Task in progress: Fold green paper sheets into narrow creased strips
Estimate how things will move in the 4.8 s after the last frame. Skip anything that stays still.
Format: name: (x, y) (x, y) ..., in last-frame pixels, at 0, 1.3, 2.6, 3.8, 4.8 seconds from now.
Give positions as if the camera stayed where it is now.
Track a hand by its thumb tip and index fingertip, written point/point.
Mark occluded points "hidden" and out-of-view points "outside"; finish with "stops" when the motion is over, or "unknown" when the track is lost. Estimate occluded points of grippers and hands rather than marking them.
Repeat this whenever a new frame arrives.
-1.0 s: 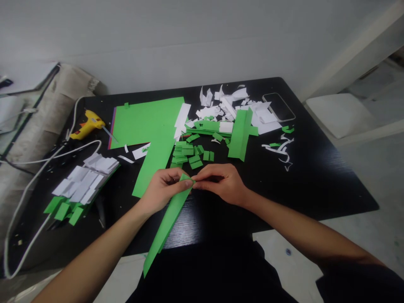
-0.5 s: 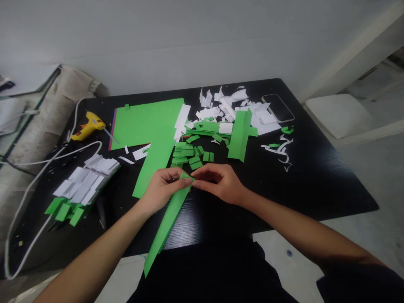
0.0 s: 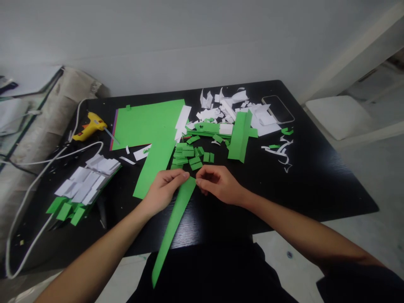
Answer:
long green paper strip: (173, 225) (174, 218) (210, 214) (216, 211) (219, 210)
left hand: (191, 174)/(186, 189) (194, 178)/(190, 185) (199, 189)/(189, 195) (192, 187)/(195, 178) (193, 188)/(196, 181)
right hand: (194, 182)/(199, 184) (202, 168)/(198, 167) (191, 185)/(195, 179) (195, 182)/(195, 174) (194, 183)/(195, 175)

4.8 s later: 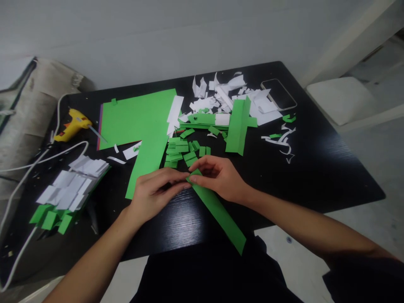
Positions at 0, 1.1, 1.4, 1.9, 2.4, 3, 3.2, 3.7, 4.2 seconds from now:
long green paper strip: (217, 210) (215, 212) (214, 210) (214, 210) (195, 186) (199, 168) (194, 162) (192, 160) (186, 182)
left hand: (188, 187)/(190, 179) (184, 179)/(182, 186) (183, 177)/(179, 185) (186, 177)/(185, 181) (161, 158)/(161, 162) (180, 180)/(180, 177) (184, 178)/(182, 163) (182, 173)/(181, 163) (189, 176)/(184, 185)
right hand: (188, 182)/(190, 172) (186, 180)/(189, 177) (187, 176)/(192, 177) (183, 185)/(187, 189) (189, 182)/(194, 189) (193, 176)/(194, 185) (189, 183)/(191, 183) (200, 156)/(206, 165) (189, 172)/(201, 177)

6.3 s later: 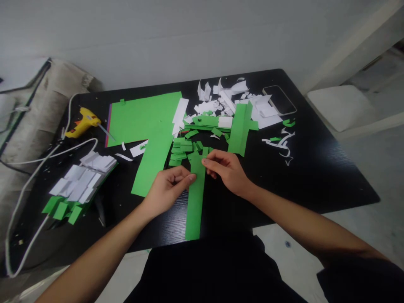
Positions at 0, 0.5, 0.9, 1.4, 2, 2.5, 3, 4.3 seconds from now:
long green paper strip: (196, 193) (194, 194) (196, 211) (172, 182) (189, 191) (165, 173) (188, 187) (180, 170)
left hand: (197, 176)/(188, 187) (195, 174)/(188, 184) (195, 172)/(193, 174) (153, 145)/(153, 148) (179, 160)/(177, 164) (148, 146)/(145, 147) (181, 161)/(177, 168) (179, 161)/(174, 159)
right hand: (199, 160)/(206, 168) (199, 160)/(204, 171) (190, 179)/(200, 187) (188, 199)/(193, 204) (190, 186)/(197, 192) (201, 175)/(212, 182) (192, 182)/(195, 183) (195, 167)/(193, 168)

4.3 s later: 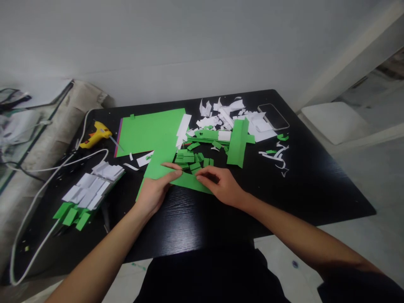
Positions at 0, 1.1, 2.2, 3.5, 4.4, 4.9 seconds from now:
long green paper strip: (183, 179) (185, 180) (187, 180) (201, 187) stops
left hand: (182, 171)/(178, 169) (186, 172)/(183, 172) (161, 159)/(158, 159) (174, 164)/(175, 167) (191, 180)/(188, 187) (192, 181)/(188, 188)
right hand: (197, 177)/(195, 178) (195, 179)/(196, 181) (197, 178)/(198, 182) (198, 178)/(199, 182) (196, 179)/(197, 176) (192, 189)/(198, 178)

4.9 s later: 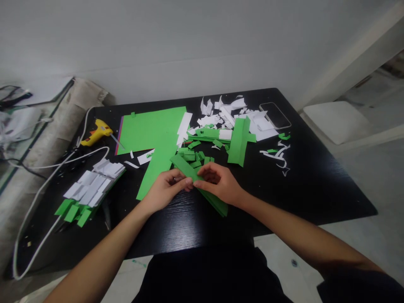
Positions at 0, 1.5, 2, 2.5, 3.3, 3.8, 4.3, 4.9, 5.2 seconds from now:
long green paper strip: (199, 184) (190, 194) (196, 207) (199, 208) (199, 206) (202, 204) (200, 198) (194, 202) (197, 198)
left hand: (192, 179)/(189, 186) (185, 200)/(188, 193) (187, 215)/(190, 214) (183, 210)/(184, 211) (183, 204)/(183, 202) (202, 213)/(199, 194) (210, 211)/(206, 193) (209, 193)/(202, 186) (205, 186)/(202, 186)
right hand: (193, 187)/(199, 177) (197, 199)/(196, 195) (208, 213)/(206, 213) (214, 205)/(213, 207) (214, 198)/(213, 197) (216, 203)/(216, 203) (210, 199)/(206, 202) (206, 179)/(209, 175) (202, 172)/(206, 153)

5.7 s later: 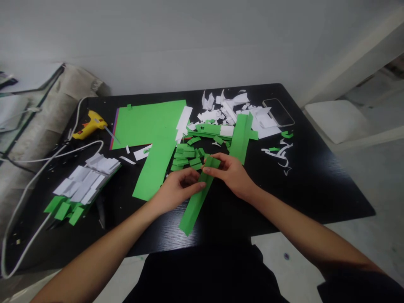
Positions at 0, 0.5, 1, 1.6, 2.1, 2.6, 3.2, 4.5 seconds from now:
long green paper strip: (199, 194) (199, 192) (198, 191) (196, 189) (195, 192) (195, 193) (195, 193) (206, 200)

